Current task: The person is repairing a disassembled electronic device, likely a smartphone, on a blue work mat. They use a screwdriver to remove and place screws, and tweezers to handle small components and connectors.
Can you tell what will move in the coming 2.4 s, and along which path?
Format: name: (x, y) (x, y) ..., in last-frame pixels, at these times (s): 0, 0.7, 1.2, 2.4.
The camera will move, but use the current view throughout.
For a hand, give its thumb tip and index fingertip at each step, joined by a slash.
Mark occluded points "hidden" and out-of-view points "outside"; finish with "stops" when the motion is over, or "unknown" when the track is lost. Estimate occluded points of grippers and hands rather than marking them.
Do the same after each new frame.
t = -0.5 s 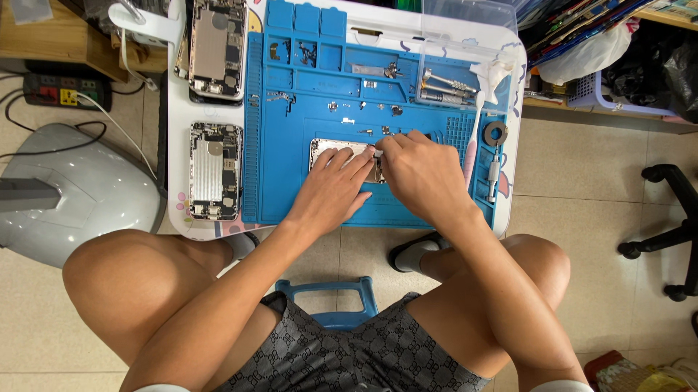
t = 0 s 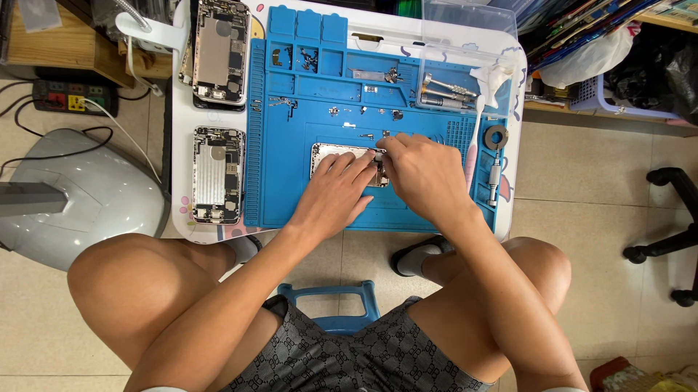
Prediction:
blue and silver precision screwdriver: (494, 179) (494, 179) (464, 164) (504, 163)
left hand: (369, 196)/(373, 169) (374, 195)/(377, 163) (375, 194)/(379, 164) (369, 198)/(368, 202)
right hand: (387, 154)/(390, 155) (394, 151)/(398, 150) (452, 152)/(445, 146) (509, 148)/(502, 156)

